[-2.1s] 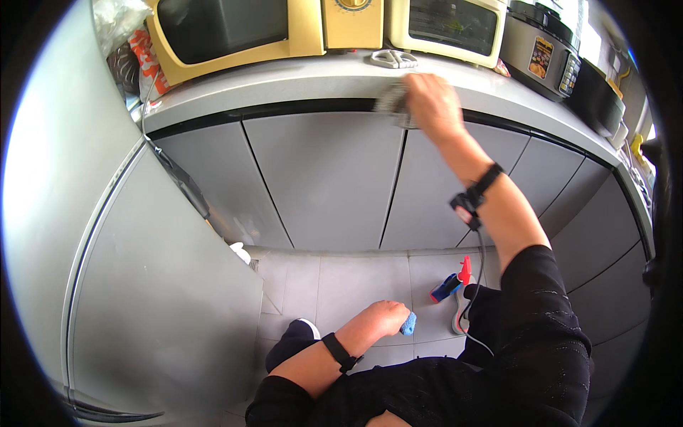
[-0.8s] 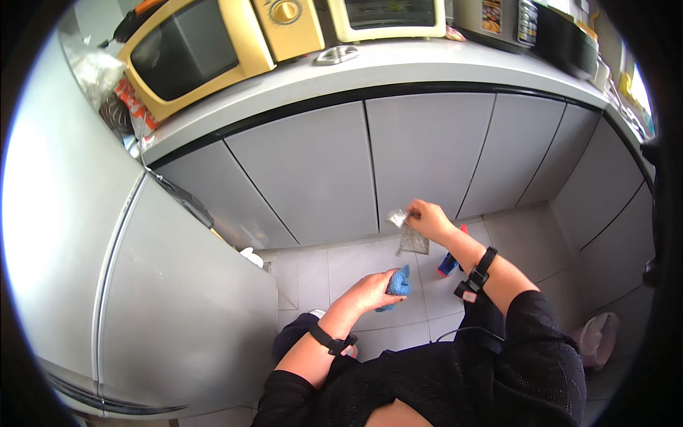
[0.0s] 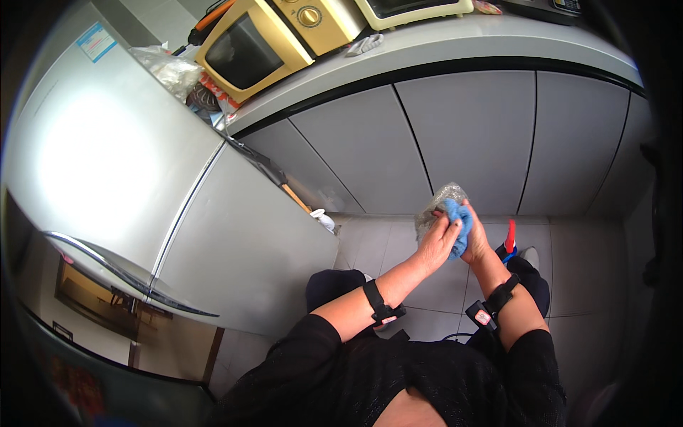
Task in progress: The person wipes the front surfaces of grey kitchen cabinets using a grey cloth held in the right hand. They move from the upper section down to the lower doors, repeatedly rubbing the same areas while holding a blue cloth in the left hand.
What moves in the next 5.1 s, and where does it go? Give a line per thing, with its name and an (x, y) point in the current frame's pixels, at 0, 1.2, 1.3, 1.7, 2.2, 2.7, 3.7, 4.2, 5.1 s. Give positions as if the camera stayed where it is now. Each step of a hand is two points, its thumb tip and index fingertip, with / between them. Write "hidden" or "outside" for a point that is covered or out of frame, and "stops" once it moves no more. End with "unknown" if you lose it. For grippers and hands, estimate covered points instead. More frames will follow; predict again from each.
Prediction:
silvery grey scouring cloth: (438, 206) (351, 112) (347, 101) (327, 81) (351, 99) (340, 88) (371, 89) (338, 99) (360, 96)
blue cloth: (458, 224) (460, 232) (461, 232) (457, 233) (449, 240) (449, 242) (446, 240) (452, 239) (441, 241)
left hand: (458, 224)/(457, 217) (334, 92)/(345, 82) (322, 86)/(329, 76) (329, 90)/(316, 78) (341, 91)/(339, 86) (332, 86)/(329, 84) (358, 82)/(354, 82) (326, 92)/(323, 94) (340, 86)/(341, 88)
right hand: (463, 199)/(437, 210) (473, 198)/(459, 208) (472, 198)/(458, 208) (465, 201)/(453, 211) (450, 210)/(444, 217) (449, 213)/(444, 219) (445, 213)/(440, 219) (451, 212)/(447, 217) (438, 215)/(436, 221)

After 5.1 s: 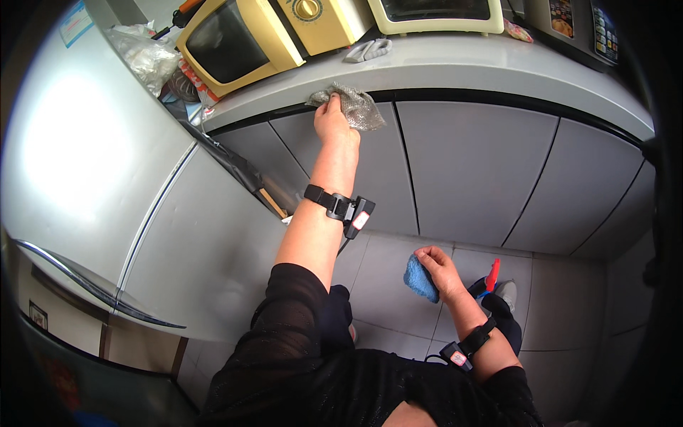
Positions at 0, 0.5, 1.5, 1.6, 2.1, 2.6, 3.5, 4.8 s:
silvery grey scouring cloth: (352, 107) (344, 104) (287, 110) (283, 111) (334, 73) (308, 101) (351, 101) (333, 115)
left hand: (332, 93)/(332, 94) (330, 92)/(330, 93) (276, 103)/(278, 102) (271, 106)/(274, 104) (326, 69)/(322, 74) (301, 94)/(299, 97) (335, 88)/(330, 91) (320, 102)/(317, 105)

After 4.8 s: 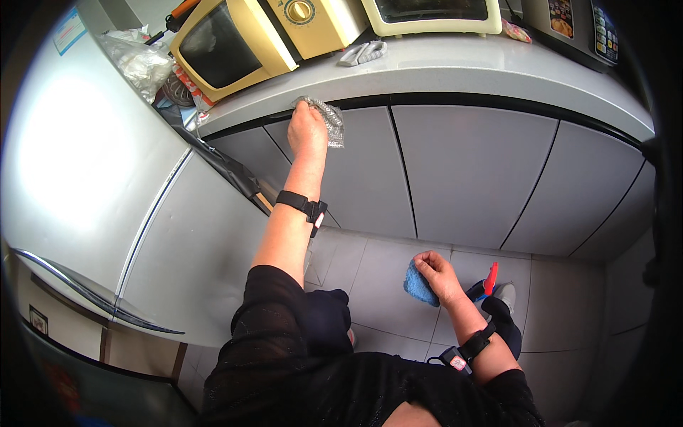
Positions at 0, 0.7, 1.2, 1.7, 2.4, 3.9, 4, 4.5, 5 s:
silvery grey scouring cloth: (329, 120) (349, 113) (299, 114) (328, 107) (309, 108) (401, 99) (405, 106) (322, 108) (407, 90)
blue cloth: (419, 284) (416, 284) (414, 284) (415, 285) (416, 287) (405, 289) stops
left hand: (315, 106)/(312, 110) (336, 98)/(330, 100) (286, 106)/(284, 110) (307, 91)/(308, 92) (300, 99)/(298, 103) (384, 94)/(382, 94) (389, 94)/(387, 95) (310, 98)/(306, 99) (396, 87)/(395, 87)
right hand: (417, 262)/(415, 262) (411, 263)/(411, 263) (410, 263)/(410, 262) (411, 263)/(411, 263) (411, 266)/(411, 266) (400, 267)/(402, 264) (399, 266)/(401, 263) (407, 267)/(409, 264) (401, 268)/(404, 264)

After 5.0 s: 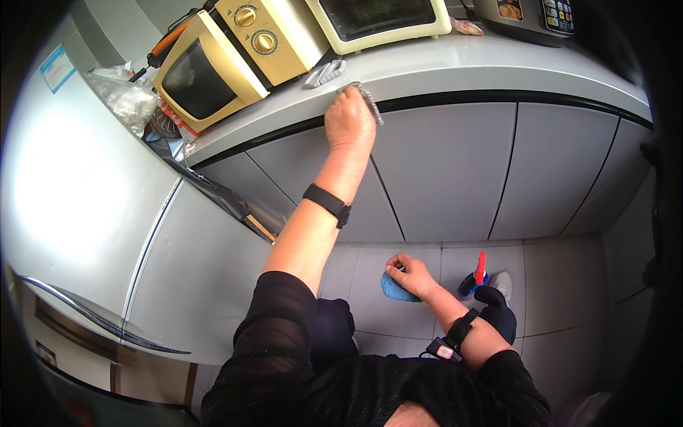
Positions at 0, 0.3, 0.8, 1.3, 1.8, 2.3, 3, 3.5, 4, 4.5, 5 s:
silvery grey scouring cloth: (368, 101) (398, 101) (323, 128) (390, 93) (453, 76) (388, 107) (439, 86) (468, 78) (426, 99) (398, 102) (476, 72)
blue cloth: (396, 288) (398, 287) (402, 288) (397, 290) (401, 293) (401, 292) (401, 294) (406, 297) (400, 295) (397, 302) (416, 302)
left hand: (357, 100)/(356, 100) (382, 100)/(380, 100) (306, 113)/(303, 116) (380, 89)/(379, 90) (452, 90)/(453, 90) (372, 100)/(371, 98) (421, 85)/(421, 83) (463, 92)/(463, 93) (410, 94)/(410, 91) (387, 92)/(383, 91) (477, 90)/(476, 90)
right hand: (387, 269)/(390, 265) (388, 268)/(391, 265) (393, 268)/(397, 265) (388, 272)/(393, 266) (392, 275)/(396, 269) (392, 273)/(396, 268) (391, 276)/(396, 269) (397, 279)/(401, 271) (390, 276)/(395, 271) (388, 282)/(391, 275) (402, 282)/(406, 275)

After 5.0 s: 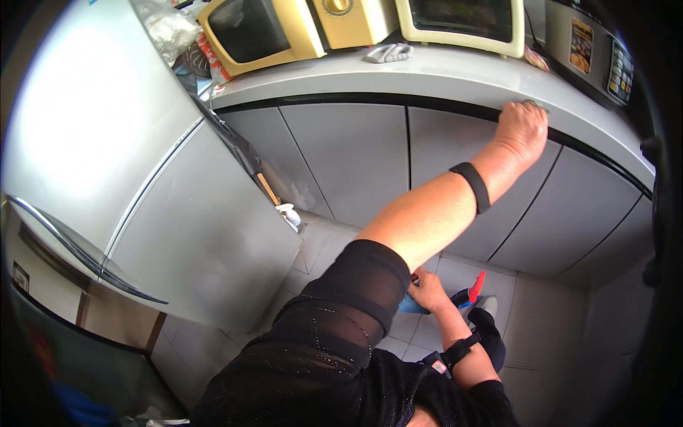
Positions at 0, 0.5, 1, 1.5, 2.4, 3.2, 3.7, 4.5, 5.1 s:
silvery grey scouring cloth: (536, 105) (449, 91) (346, 100) (326, 105) (391, 105) (373, 97) (404, 200) (383, 208) (579, 127)
blue cloth: (411, 304) (399, 297) (398, 297) (398, 298) (398, 298) (395, 299) (422, 277) (353, 248) (329, 252)
left hand: (531, 120)/(530, 120) (439, 98)/(438, 98) (334, 91)/(329, 91) (311, 90)/(308, 91) (371, 97)/(366, 97) (359, 92)/(355, 90) (398, 192)/(402, 188) (349, 214)/(356, 213) (327, 224)/(330, 222)

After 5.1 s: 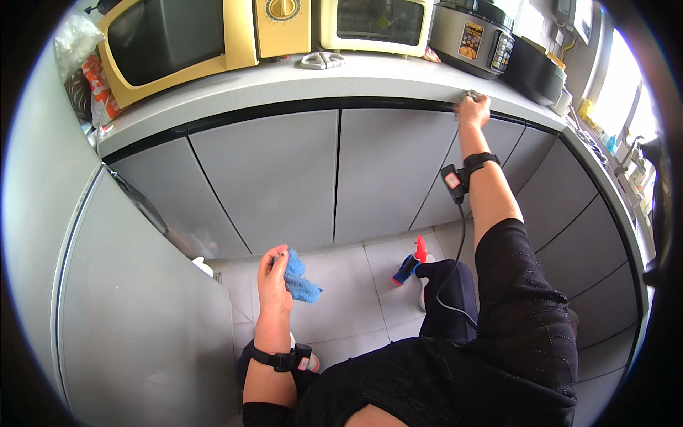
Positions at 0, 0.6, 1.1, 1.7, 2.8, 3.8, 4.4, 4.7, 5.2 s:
silvery grey scouring cloth: (468, 98) (253, 104) (191, 99) (234, 133) (272, 221) (318, 236) (329, 132) (323, 199) (319, 144)
blue cloth: (299, 280) (292, 277) (295, 274) (315, 272) (327, 273) (330, 273) (341, 272) (339, 269) (351, 285)
left hand: (284, 252)/(283, 249) (283, 251)/(283, 247) (292, 249)/(293, 245) (320, 254)/(319, 253) (338, 267)/(332, 264) (342, 270)/(334, 265) (353, 269)/(345, 265) (352, 267)/(343, 264) (362, 285)/(353, 281)
right hand: (466, 98)/(470, 97) (267, 109)/(264, 101) (189, 119)/(182, 115) (250, 141)/(237, 140) (287, 229)/(272, 226) (324, 239)/(315, 237) (340, 148)/(330, 141) (332, 202)/(325, 201) (330, 153)/(321, 148)

